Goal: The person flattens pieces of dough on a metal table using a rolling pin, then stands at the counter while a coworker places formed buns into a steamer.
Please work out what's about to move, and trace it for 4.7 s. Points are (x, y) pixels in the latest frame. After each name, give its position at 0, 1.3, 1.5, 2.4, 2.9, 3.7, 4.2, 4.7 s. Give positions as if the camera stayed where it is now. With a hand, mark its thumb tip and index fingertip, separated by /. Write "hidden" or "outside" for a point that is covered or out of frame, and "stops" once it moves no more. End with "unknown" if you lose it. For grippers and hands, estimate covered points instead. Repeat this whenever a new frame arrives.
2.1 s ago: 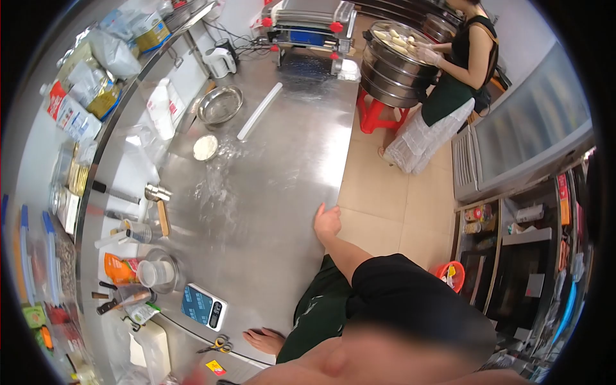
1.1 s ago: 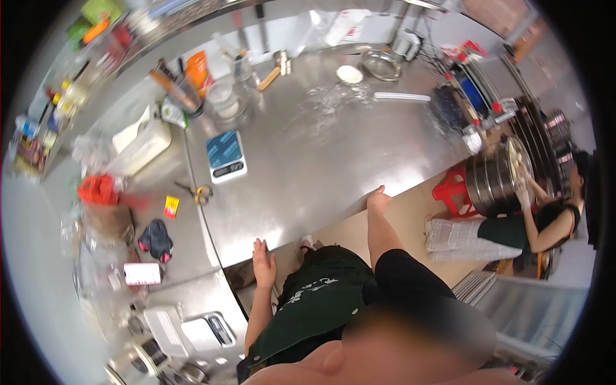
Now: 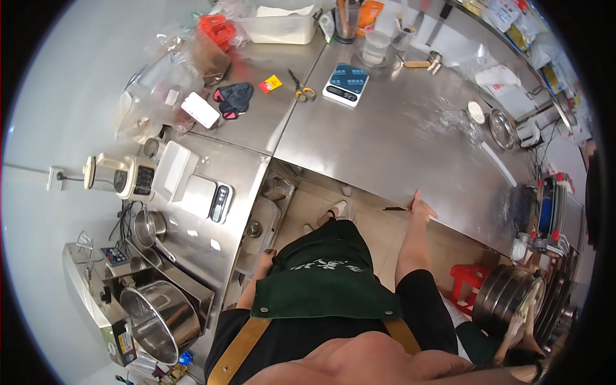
left hand: (275, 249)/(273, 250) (232, 250)/(247, 248) (232, 249)/(247, 248) (231, 250)/(246, 248) (231, 250)/(247, 248) (227, 255)/(228, 229) (206, 349)/(197, 365) (204, 319)/(212, 328)
right hand: (418, 190)/(436, 218) (420, 187)/(411, 206) stops

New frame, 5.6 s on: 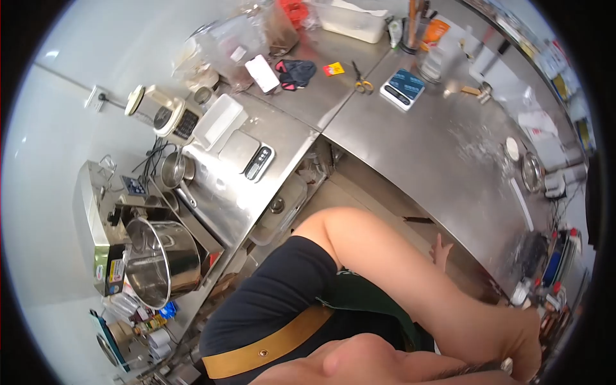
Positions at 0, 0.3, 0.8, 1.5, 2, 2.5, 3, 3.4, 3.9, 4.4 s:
right hand: (438, 234)/(446, 242) (413, 290)/(417, 296) (400, 315)/(400, 321) (380, 325)/(376, 332) (385, 318)/(384, 326) (388, 323)/(386, 329) (385, 323)/(382, 329) (384, 322)/(382, 328) stops

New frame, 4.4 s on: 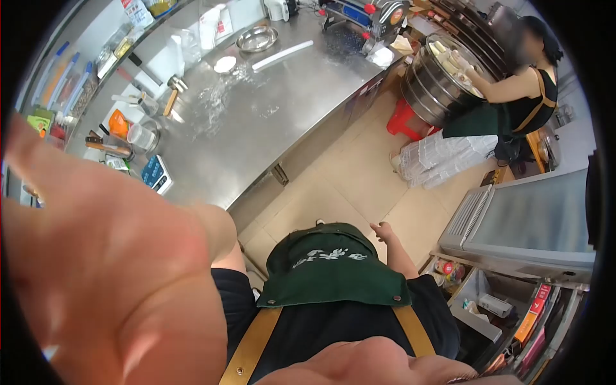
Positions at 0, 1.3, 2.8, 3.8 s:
left hand: (139, 321)/(81, 313) (270, 262)/(269, 264) (330, 299)/(331, 297) (315, 266)/(317, 261)
right hand: (369, 224)/(380, 223) (365, 228)/(375, 228) (265, 181)/(254, 161) (228, 362)/(226, 358)

